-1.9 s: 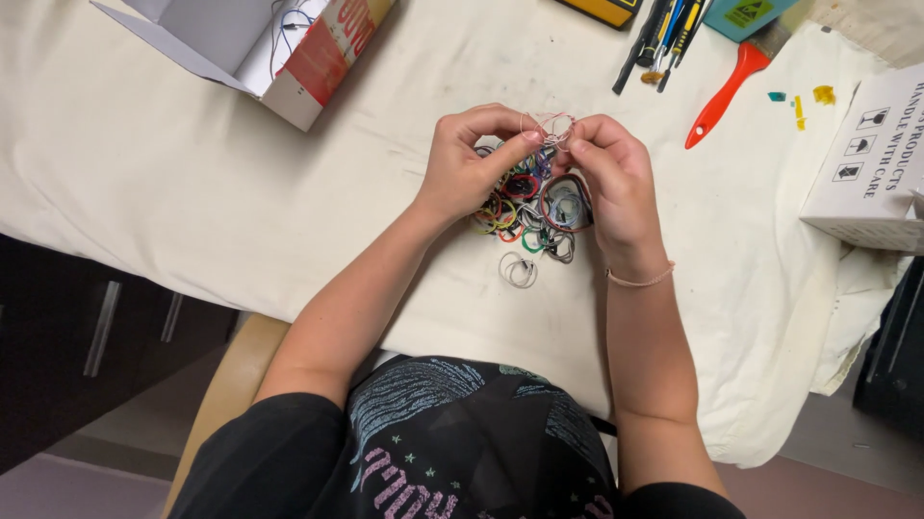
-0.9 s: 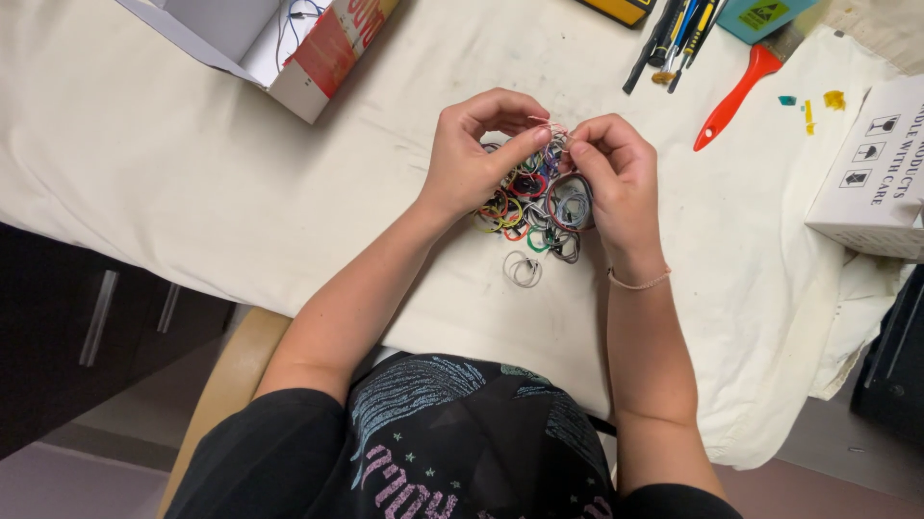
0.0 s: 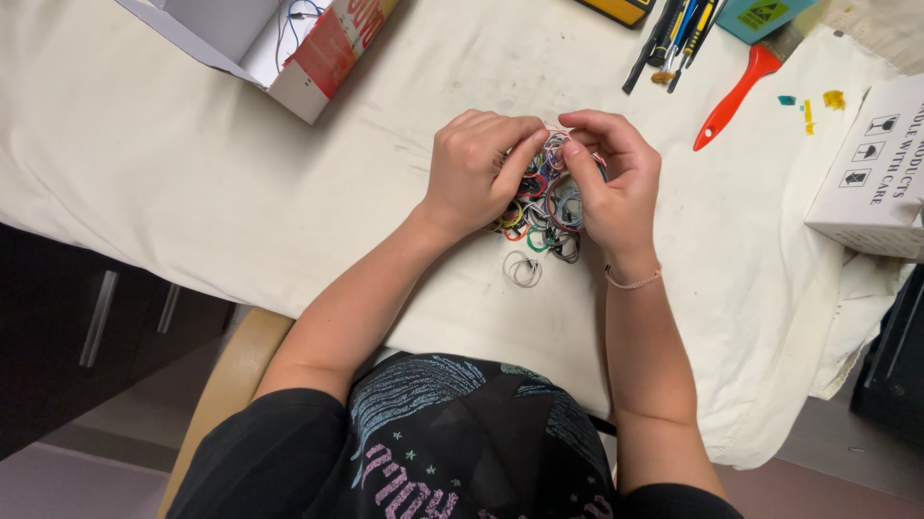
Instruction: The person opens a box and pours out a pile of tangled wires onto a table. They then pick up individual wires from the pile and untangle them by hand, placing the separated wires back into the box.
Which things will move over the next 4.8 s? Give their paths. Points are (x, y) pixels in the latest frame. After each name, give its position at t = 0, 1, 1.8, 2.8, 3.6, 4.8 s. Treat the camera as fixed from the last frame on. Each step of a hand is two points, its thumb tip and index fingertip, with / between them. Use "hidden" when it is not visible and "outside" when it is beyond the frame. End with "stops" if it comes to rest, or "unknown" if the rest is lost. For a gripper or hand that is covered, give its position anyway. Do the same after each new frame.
thin tangled pale pink wire: (556, 140) (553, 143) (561, 146) (558, 132) (560, 130) (559, 121)
left hand: (540, 133)/(547, 131) (541, 139)/(547, 136) (549, 147)/(554, 150) (546, 139)/(550, 132) stops
right hand: (565, 142)/(562, 117) (564, 137)/(555, 129) (577, 136)/(568, 136) stops

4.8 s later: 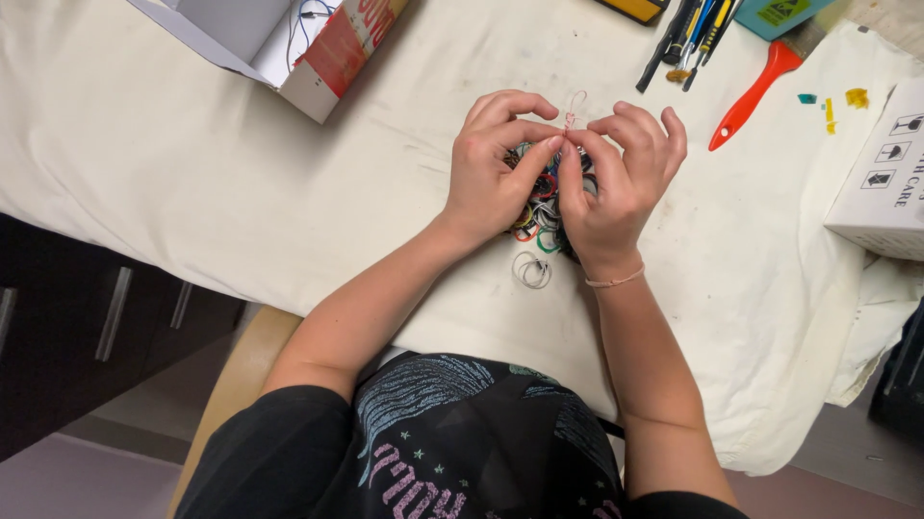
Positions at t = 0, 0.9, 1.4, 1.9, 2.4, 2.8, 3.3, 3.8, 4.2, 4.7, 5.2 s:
thin tangled pale pink wire: (569, 123) (555, 138) (562, 136) (562, 138) (570, 146) (558, 170) (556, 156) (559, 180) (569, 137) (568, 142) (573, 162)
left hand: (555, 136)/(563, 140) (555, 142)/(551, 152) (557, 141)/(559, 148) (557, 144)/(559, 155) (559, 154)/(563, 166) (548, 159)/(533, 181) (555, 152)/(518, 169) (541, 173)/(520, 180) (557, 138)/(554, 129) (554, 136)/(556, 143) (540, 170)/(565, 155)
right hand: (576, 136)/(573, 141) (573, 142)/(568, 152) (570, 141)/(575, 153) (569, 148)/(571, 158) (579, 156)/(582, 160) (572, 171)/(576, 183) (569, 170)/(565, 175) (582, 172)/(601, 201) (590, 141)/(579, 156) (590, 144)/(566, 143) (582, 154)/(587, 185)

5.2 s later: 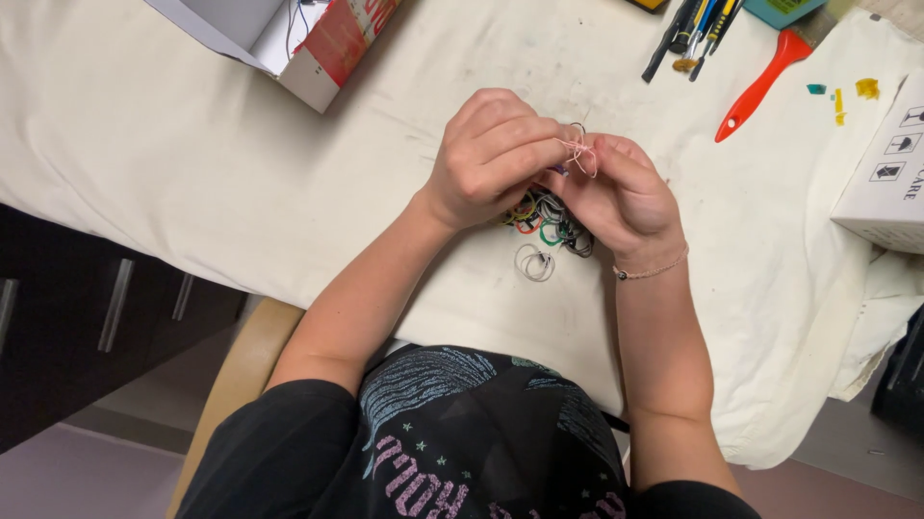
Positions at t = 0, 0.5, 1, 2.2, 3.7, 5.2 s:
thin tangled pale pink wire: (580, 151) (563, 128) (576, 120) (571, 128) (558, 139) (583, 133)
left hand: (547, 159)/(572, 145) (535, 135)/(552, 137) (558, 132)/(564, 95) (561, 131)/(562, 92) (552, 146)/(552, 150) (535, 131)/(535, 137)
right hand: (589, 144)/(593, 176) (593, 132)/(607, 124) (609, 132)/(607, 132) (592, 131)/(597, 143) (565, 142)/(565, 145) (617, 119)/(616, 124)

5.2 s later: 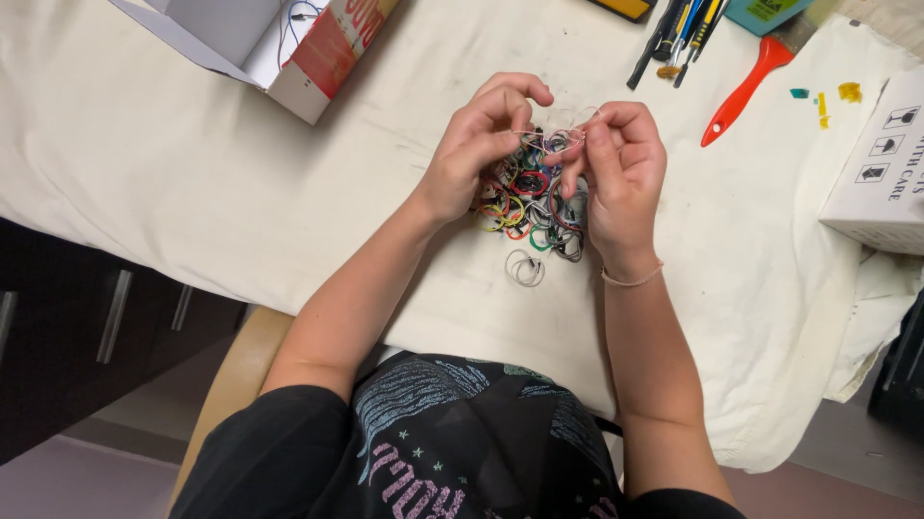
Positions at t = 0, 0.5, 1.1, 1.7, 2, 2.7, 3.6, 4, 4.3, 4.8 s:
thin tangled pale pink wire: (563, 137) (577, 128) (562, 133) (523, 116) (516, 107) (519, 125) (543, 135) (546, 138) (551, 141) (550, 152)
left hand: (515, 136)/(516, 142) (509, 127)/(504, 134) (544, 129)/(540, 135) (495, 117)/(486, 142) (493, 91)/(497, 109) (517, 95)/(522, 116) (548, 147)/(550, 112) (542, 144)/(549, 124) (542, 141)/(540, 149) (541, 141)/(539, 151)
right hand: (596, 122)/(596, 127) (593, 130)/(605, 118) (590, 143)/(613, 131) (670, 120)/(693, 115) (645, 128)/(666, 117) (544, 139)/(540, 147) (572, 138)/(567, 152) (570, 136)/(567, 147) (567, 138)/(567, 149) (552, 157)/(564, 158)

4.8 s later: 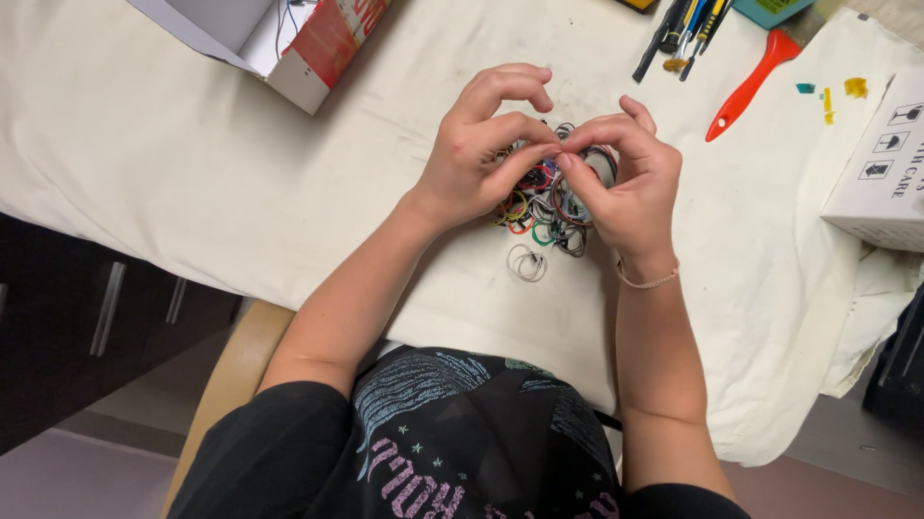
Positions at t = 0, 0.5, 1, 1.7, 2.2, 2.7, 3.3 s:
thin tangled pale pink wire: (560, 144) (556, 145) (547, 139) (561, 138) (592, 129) (606, 126) (562, 137)
left hand: (552, 133)/(550, 143) (554, 145)/(531, 174) (529, 114)/(494, 151) (561, 149)/(567, 138) (487, 69)/(506, 107) (564, 154)/(563, 124) (561, 149)/(565, 140)
right hand: (561, 150)/(573, 151) (560, 149)/(569, 158) (561, 151)/(572, 160) (567, 144)/(592, 119) (603, 133)/(620, 125) (620, 130)/(652, 126) (579, 143)/(617, 160)

